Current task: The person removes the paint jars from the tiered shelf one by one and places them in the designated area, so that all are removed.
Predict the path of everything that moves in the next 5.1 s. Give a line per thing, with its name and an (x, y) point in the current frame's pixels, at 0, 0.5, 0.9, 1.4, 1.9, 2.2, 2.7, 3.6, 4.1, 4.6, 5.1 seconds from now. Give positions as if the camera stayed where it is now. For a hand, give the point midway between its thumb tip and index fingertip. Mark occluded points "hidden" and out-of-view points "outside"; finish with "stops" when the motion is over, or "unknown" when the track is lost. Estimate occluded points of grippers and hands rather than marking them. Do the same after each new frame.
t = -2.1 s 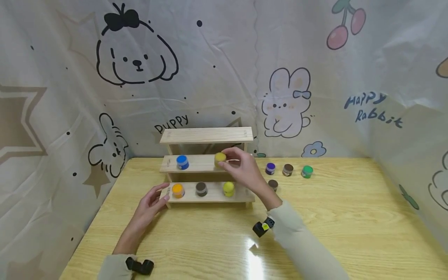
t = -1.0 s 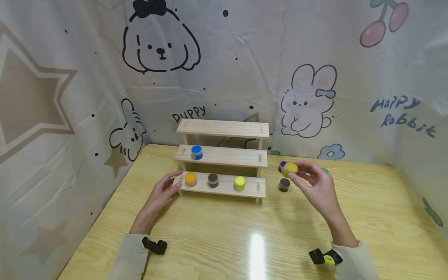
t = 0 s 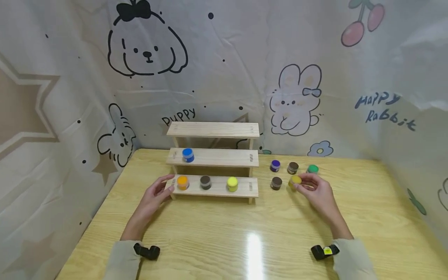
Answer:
blue paint jar: (188, 155) (188, 155) (188, 155) (188, 155) (188, 155) (188, 155) (188, 155) (188, 155) (188, 155) (194, 156) (208, 158)
right hand: (294, 180) (294, 182) (293, 184) (294, 184) (290, 172) (275, 167) (229, 158) (189, 153) (188, 153) (193, 154) (207, 156)

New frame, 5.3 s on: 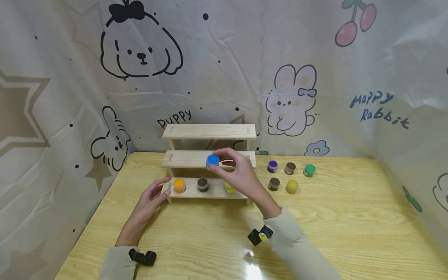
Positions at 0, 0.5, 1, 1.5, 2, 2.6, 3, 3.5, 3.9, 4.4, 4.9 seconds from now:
blue paint jar: (213, 162) (237, 170) (269, 176) (299, 176) (310, 178) (312, 186) stops
right hand: (211, 161) (234, 170) (267, 175) (295, 174) (307, 176) (309, 182) (309, 184) (312, 175) (297, 172) (268, 176) (242, 176)

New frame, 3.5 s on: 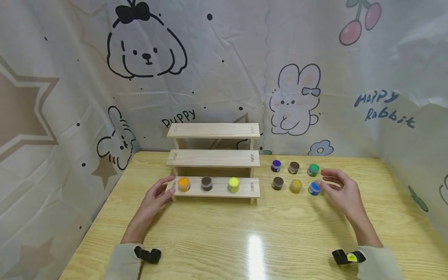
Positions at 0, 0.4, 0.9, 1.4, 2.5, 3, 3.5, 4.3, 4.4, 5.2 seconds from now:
bright yellow paint jar: (233, 184) (233, 184) (233, 184) (233, 184) (233, 184) (234, 185) (249, 186) (270, 193) (271, 194) (279, 199)
right hand: (316, 175) (301, 171) (272, 175) (246, 175) (234, 183) (234, 185) (248, 183) (268, 192) (270, 193) (277, 197)

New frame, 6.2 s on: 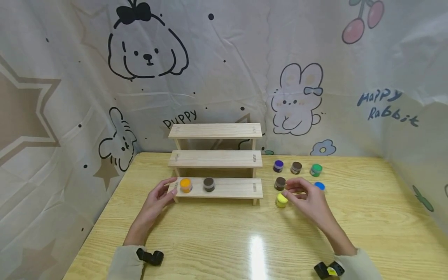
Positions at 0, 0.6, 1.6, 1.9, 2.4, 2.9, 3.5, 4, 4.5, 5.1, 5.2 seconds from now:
dark gray-brown paint jar: (209, 184) (209, 184) (209, 184) (208, 184) (211, 187) (225, 187) (251, 188) (279, 190) (293, 191) (300, 198) (299, 200)
right hand: (282, 187) (250, 185) (209, 182) (208, 182) (210, 184) (224, 186) (250, 187) (277, 188) (291, 189) (297, 196) (297, 196)

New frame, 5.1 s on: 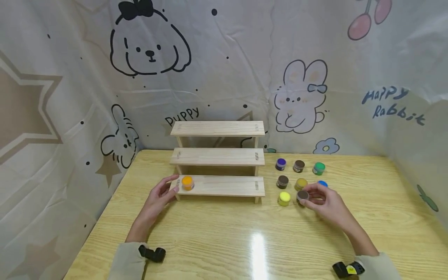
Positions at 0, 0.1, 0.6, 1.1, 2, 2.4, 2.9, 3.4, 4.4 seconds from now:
right hand: (299, 194) (299, 195) (301, 198) (303, 193) (270, 188) (247, 184) (221, 181) (201, 179) (187, 180)

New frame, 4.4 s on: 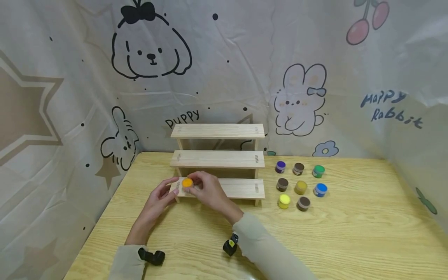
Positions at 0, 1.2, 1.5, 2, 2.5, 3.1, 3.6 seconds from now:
orange paint jar: (188, 184) (225, 187) (243, 191) (275, 197) (298, 199) (321, 201) (326, 204)
right hand: (187, 183) (223, 186) (240, 189) (272, 195) (293, 197) (317, 196) (321, 200)

